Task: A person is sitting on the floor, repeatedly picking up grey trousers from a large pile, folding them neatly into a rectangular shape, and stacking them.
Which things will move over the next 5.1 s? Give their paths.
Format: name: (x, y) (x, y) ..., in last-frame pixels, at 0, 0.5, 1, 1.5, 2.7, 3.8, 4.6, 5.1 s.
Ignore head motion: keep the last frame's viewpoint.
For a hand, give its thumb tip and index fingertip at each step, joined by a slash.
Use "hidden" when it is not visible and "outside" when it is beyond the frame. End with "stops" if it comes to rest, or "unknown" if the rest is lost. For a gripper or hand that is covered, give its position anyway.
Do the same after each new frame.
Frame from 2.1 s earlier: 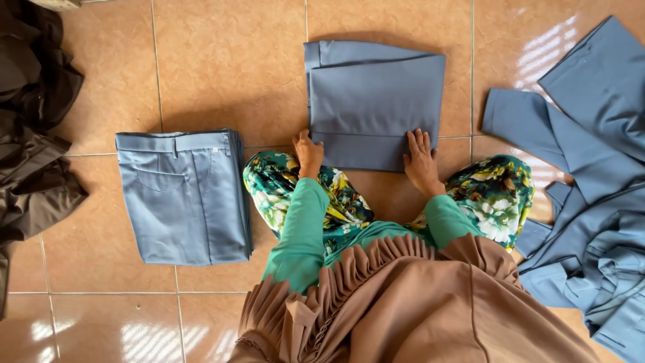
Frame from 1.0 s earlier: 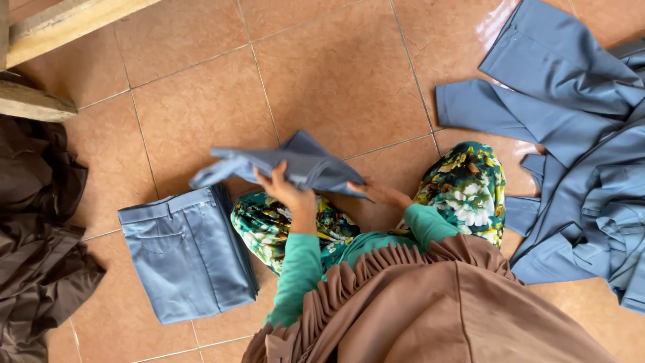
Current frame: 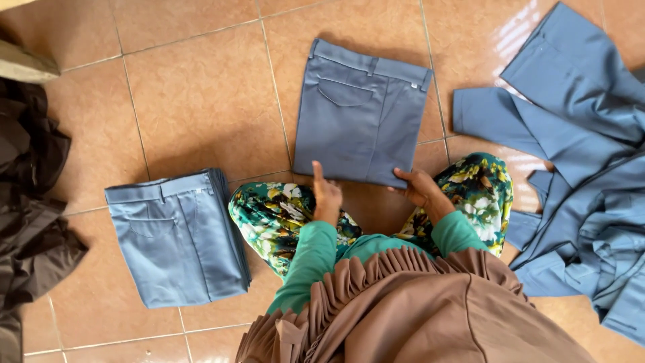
grey-blue trousers: (363, 115) (355, 139) (305, 153) (171, 247) (164, 254) (179, 255) (179, 255) hidden
left hand: (314, 161)/(321, 167) (351, 180)/(334, 175) (275, 193)/(265, 179) (197, 299)/(178, 307) (202, 234)/(180, 235) (305, 146)/(283, 131) (401, 131)/(388, 110) (537, 142)/(552, 115)
right hand: (395, 169)/(392, 166) (409, 130)/(407, 137) (357, 78)/(359, 64) (202, 185)/(206, 166) (203, 228)/(187, 211) (319, 139)/(321, 113) (421, 130)/(437, 109) (559, 155)/(588, 143)

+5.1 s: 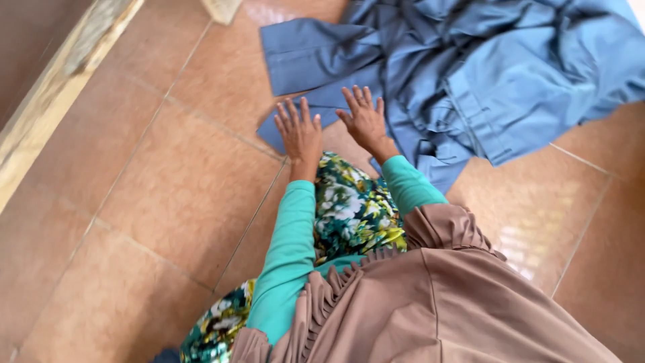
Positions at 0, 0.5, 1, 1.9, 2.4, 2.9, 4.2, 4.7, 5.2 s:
grey-blue trousers: (529, 86) (529, 86) (509, 96) (503, 95) (508, 93) (509, 98) (408, 108) (347, 115) (258, 151)
left hand: (317, 116)/(302, 98) (431, 140)/(429, 120) (405, 151)/(396, 144) (400, 152)/(394, 152) (413, 153)/(407, 155) (427, 135)/(412, 139) (309, 112)/(307, 123) (237, 165)/(240, 178) (155, 248)/(160, 256)
right hand: (337, 111)/(343, 88) (468, 148)/(472, 120) (497, 136)/(486, 121) (470, 139)/(461, 120) (464, 145)/(457, 122) (438, 128)/(439, 105) (383, 155)/(381, 116) (306, 136)/(281, 122) (235, 207)/(203, 197)

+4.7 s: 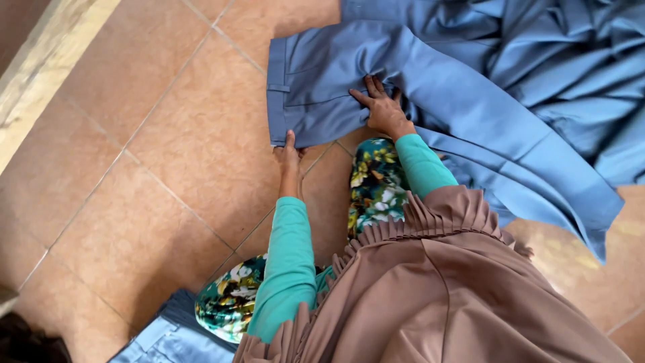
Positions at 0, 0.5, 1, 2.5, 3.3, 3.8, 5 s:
grey-blue trousers: (428, 101) (317, 117) (267, 168) (217, 197) (225, 190) (224, 189) (231, 189)
left hand: (291, 129)/(289, 141) (190, 193)/(193, 200) (177, 265)/(176, 279) (191, 270)/(166, 270) (252, 219)/(248, 211) (248, 218)/(244, 218) (212, 164)/(212, 154)
right hand: (374, 114)/(351, 91) (278, 174)/(248, 155) (297, 194)/(279, 190) (309, 152)/(297, 145) (322, 134)/(333, 122) (329, 147)/(332, 125) (339, 139)/(330, 117)

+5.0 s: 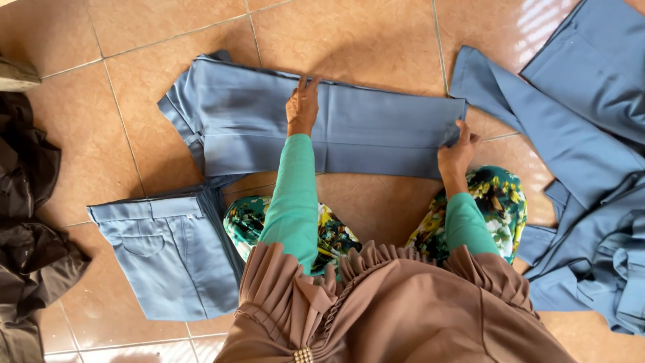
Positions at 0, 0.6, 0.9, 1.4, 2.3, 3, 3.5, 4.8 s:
grey-blue trousers: (317, 126) (314, 124) (311, 126) (312, 121) (346, 112) (321, 112) (336, 113) (339, 115)
left hand: (315, 91)/(321, 81) (323, 85)/(320, 74) (382, 134)/(387, 114) (328, 115)/(320, 99) (437, 147)/(436, 133) (335, 125)/(324, 124) (346, 137)/(337, 135) (374, 163)/(358, 139)
right hand: (448, 146)/(459, 122) (444, 147)/(462, 121) (390, 131)/(397, 112) (441, 140)/(472, 120) (488, 102)/(501, 81) (423, 115)/(441, 101) (465, 108)/(471, 96) (457, 128)/(481, 105)

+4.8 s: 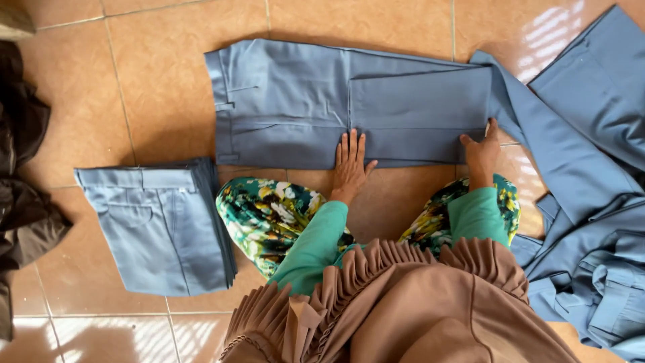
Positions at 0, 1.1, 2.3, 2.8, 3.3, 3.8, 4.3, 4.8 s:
grey-blue trousers: (348, 107) (362, 136) (362, 127) (358, 127) (361, 127) (371, 141) (326, 159) (362, 132)
left hand: (378, 160)/(364, 133) (322, 149)/(315, 143) (327, 154)/(317, 134) (327, 154)/(318, 134) (324, 151)/(294, 138) (336, 171)/(313, 165) (329, 148)/(298, 139) (366, 188)/(361, 190)
right hand: (463, 134)/(489, 113) (380, 167)/(392, 143) (388, 139)/(400, 119) (400, 102)/(411, 80) (414, 163)/(431, 137) (383, 204)/(401, 160) (375, 191)/(370, 171) (385, 180)/(388, 171)

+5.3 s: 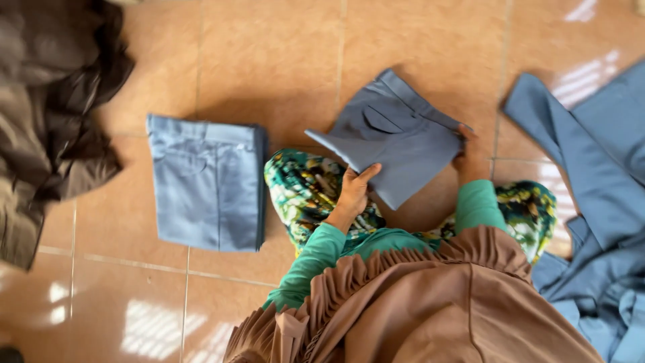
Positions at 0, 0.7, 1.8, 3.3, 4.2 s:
grey-blue trousers: (393, 139) (187, 157) (200, 183) (206, 186) (206, 186)
left hand: (380, 163)/(365, 151) (181, 215)/(178, 207) (220, 235)/(184, 245) (288, 139)/(264, 126) (433, 127)/(424, 103)
right hand: (458, 121)/(453, 122) (244, 91)/(245, 66) (246, 139)/(236, 123) (306, 125)/(308, 100) (455, 131)/(474, 114)

